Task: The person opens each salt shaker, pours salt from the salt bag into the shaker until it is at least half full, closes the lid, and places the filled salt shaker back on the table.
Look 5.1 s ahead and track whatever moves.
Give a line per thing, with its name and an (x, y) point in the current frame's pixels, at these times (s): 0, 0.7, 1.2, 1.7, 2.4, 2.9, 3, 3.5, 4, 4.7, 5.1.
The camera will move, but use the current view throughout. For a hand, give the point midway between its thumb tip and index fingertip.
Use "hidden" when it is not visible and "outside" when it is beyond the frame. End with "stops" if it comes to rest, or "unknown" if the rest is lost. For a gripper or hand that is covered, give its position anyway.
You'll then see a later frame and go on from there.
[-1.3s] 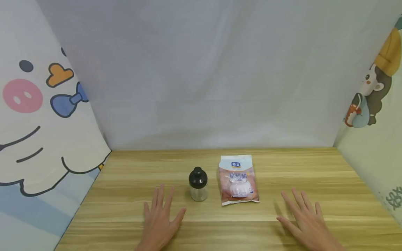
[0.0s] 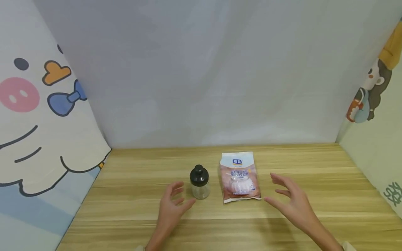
left hand: (187, 187) (193, 183) (195, 181) (197, 179) (198, 178) stops
right hand: (261, 182) (242, 176) (230, 173) (216, 173) (202, 171) (196, 173) stops

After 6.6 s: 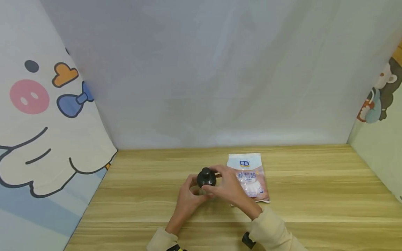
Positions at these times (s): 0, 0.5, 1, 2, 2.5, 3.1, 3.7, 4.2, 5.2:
black shaker lid: (207, 178) (207, 178) (207, 178) (207, 177) (207, 178) (207, 177) (207, 177) (207, 176) (218, 178)
right hand: (203, 174) (203, 175) (201, 175) (200, 176) (203, 175) (200, 176) (203, 174) (203, 173) (213, 174)

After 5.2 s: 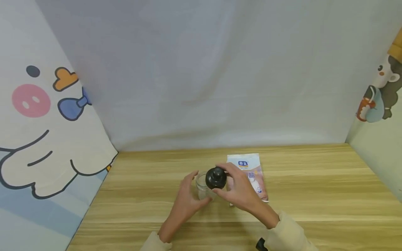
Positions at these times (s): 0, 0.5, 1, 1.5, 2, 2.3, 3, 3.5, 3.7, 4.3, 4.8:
black shaker lid: (216, 178) (228, 184) (240, 188) (256, 193) (271, 198) (281, 203) (298, 212) (308, 216) (310, 218) (316, 221) (316, 224)
left hand: (202, 180) (201, 180) (200, 181) (200, 181) (201, 180) (201, 180) (202, 180) (203, 180) (203, 180) (206, 177) (209, 169)
right hand: (211, 175) (221, 180) (232, 187) (248, 190) (262, 196) (270, 201) (286, 208) (294, 212) (297, 213) (303, 215) (305, 211)

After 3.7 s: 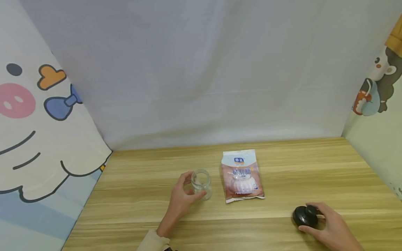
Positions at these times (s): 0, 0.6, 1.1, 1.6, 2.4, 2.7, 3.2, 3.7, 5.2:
black shaker lid: (305, 217) (311, 220) (311, 224) stops
left hand: (198, 178) (201, 176) (204, 167) (208, 156) (217, 148) (220, 148) (221, 151) (221, 151) (230, 152)
right hand: (292, 209) (299, 211) (301, 208) (290, 195) (269, 187) (261, 185) (254, 186) (250, 186) (254, 194)

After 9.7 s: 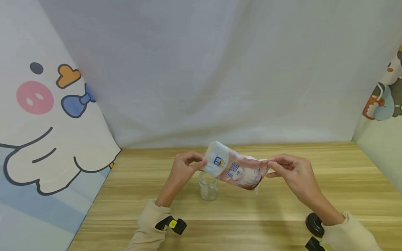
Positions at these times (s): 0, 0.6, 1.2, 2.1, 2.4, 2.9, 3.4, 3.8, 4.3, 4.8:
right hand: (262, 160) (260, 156) (258, 153) (255, 149) stops

